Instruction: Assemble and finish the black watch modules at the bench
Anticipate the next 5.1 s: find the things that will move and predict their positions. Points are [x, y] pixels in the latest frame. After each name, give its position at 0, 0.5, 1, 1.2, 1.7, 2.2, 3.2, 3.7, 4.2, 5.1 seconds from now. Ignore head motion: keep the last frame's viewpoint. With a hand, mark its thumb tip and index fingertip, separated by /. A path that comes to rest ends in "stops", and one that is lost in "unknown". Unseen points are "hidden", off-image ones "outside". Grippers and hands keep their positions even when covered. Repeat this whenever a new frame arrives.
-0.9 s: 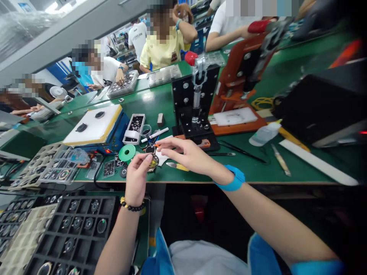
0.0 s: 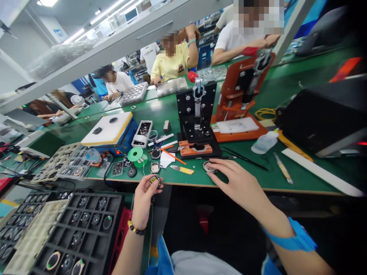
watch module with yellow internals: [155, 181] [172, 170] [180, 167] [182, 167] [177, 170] [172, 170] stops
black tweezers: [244, 158] [246, 158] [286, 163] [284, 170] [281, 182] [240, 187] [172, 173] [172, 172] [172, 167] [170, 166]
round black watch case with pale insert: [155, 168] [155, 168] [155, 168] [155, 168] [155, 168] [156, 167] [157, 170] [158, 171] [158, 171] [161, 173]
left hand: [159, 180]/[157, 176] [178, 170]/[176, 166] [184, 167]/[184, 163] [185, 167]/[185, 161] [176, 167]/[178, 160] [157, 168]/[154, 159] [158, 173]/[149, 159] [159, 174]/[148, 159] [161, 174]/[148, 160] [161, 177]/[156, 160]
right hand: [210, 172]/[207, 167] [251, 162]/[249, 157] [278, 162]/[282, 159] [271, 168]/[270, 166] [253, 173]/[249, 172] [221, 183]/[216, 176] [161, 173]/[158, 171] [161, 172]/[157, 170] [160, 168]/[159, 168] [163, 164]/[164, 161]

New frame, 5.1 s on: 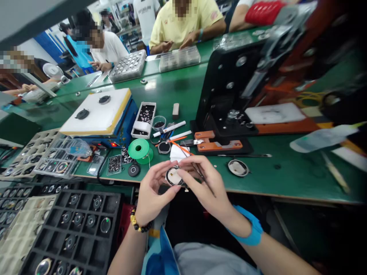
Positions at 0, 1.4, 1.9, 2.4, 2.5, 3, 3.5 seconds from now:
black tweezers: [195, 172] [246, 229] outside outside outside outside outside
round black watch case with pale insert: [174, 176] [185, 212] [203, 236] [206, 238] [205, 238] [205, 235] [209, 237]
left hand: [179, 186]/[169, 161] [178, 213]/[186, 198] [190, 223]/[201, 218] [192, 220]/[205, 221] [192, 221]/[204, 221] [194, 223]/[203, 220] [200, 226]/[204, 220]
right hand: [183, 170]/[183, 164] [220, 217]/[215, 207] [233, 254]/[229, 252] [238, 255]/[228, 251] [241, 256]/[229, 252] [237, 251]/[226, 246] [236, 253]/[221, 246]

